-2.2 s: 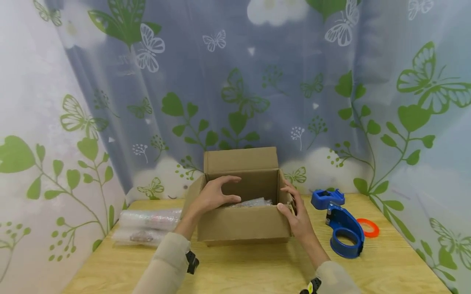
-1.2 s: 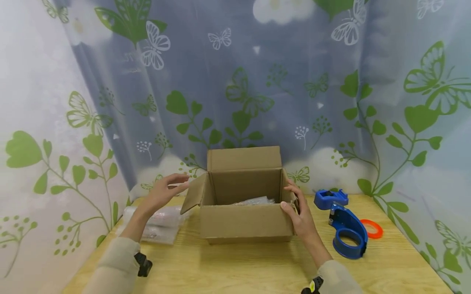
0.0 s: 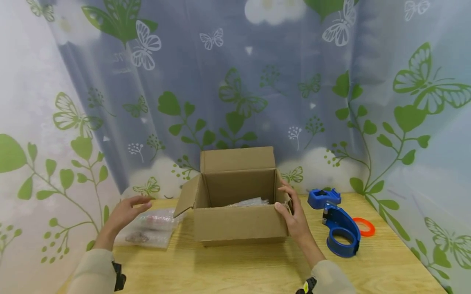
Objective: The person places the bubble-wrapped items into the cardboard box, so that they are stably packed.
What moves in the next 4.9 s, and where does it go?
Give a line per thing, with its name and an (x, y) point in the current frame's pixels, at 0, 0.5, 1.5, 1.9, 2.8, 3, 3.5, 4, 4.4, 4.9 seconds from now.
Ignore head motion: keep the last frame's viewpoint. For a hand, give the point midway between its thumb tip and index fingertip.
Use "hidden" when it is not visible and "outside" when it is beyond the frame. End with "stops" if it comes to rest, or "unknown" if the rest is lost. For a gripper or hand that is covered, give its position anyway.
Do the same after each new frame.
bubble-wrapped pale pink item: (149, 220) (151, 219) (143, 214) (140, 203) (157, 178) (166, 175) (195, 170) (217, 172) (230, 176) (242, 181)
left hand: (156, 200) (153, 214) (142, 209) (139, 199) (155, 175) (163, 172) (188, 168) (209, 168) (223, 171) (235, 176)

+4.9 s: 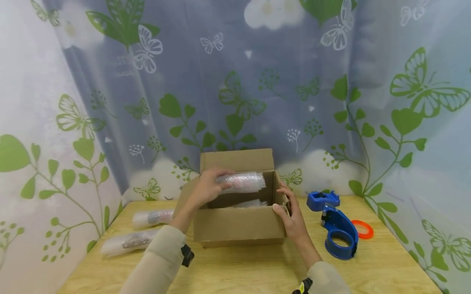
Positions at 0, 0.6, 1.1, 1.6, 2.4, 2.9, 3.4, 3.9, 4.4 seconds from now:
bubble-wrapped pale pink item: (241, 182) (243, 188) (242, 190) (241, 190) (234, 202) stops
left hand: (234, 178) (237, 183) (235, 184) (235, 185) (234, 179) (213, 173) (179, 182) (160, 199) (144, 216)

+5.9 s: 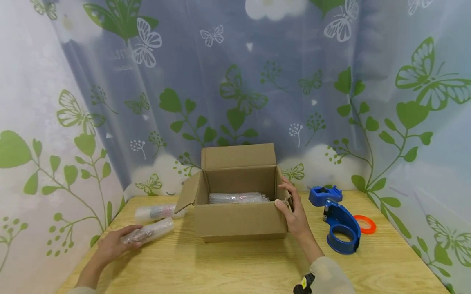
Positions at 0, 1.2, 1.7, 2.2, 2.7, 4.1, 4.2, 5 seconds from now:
bubble-wrapped dark patterned item: (148, 232) (139, 211) (142, 196) (160, 181) (189, 176) (241, 179) (243, 181) (246, 187)
left hand: (147, 230) (140, 209) (144, 195) (160, 182) (186, 176) (234, 178) (236, 179) (238, 184)

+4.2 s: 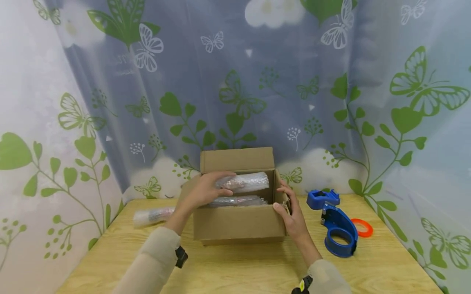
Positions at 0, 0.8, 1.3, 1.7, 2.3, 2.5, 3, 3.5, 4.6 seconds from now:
bubble-wrapped dark patterned item: (242, 183) (244, 190) (239, 194) (234, 194) stops
bubble-wrapped pink and gray item: (156, 216) (156, 216) (156, 216) (156, 216) (156, 216) (156, 216) (156, 216) (156, 216) (166, 213)
left hand: (235, 182) (237, 187) (236, 185) (233, 179) (196, 174) (187, 178) (174, 188) (167, 194) (164, 209)

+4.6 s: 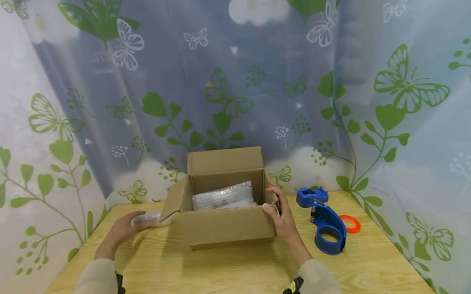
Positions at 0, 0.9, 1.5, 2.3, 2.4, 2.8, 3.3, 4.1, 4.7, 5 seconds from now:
bubble-wrapped pink and gray item: (149, 220) (151, 226) (142, 221) (125, 199) (128, 193) (140, 183) (166, 178) (215, 181) (231, 184) (232, 187)
left hand: (150, 214) (148, 225) (142, 220) (126, 200) (128, 194) (138, 185) (162, 179) (207, 181) (223, 183) (224, 185)

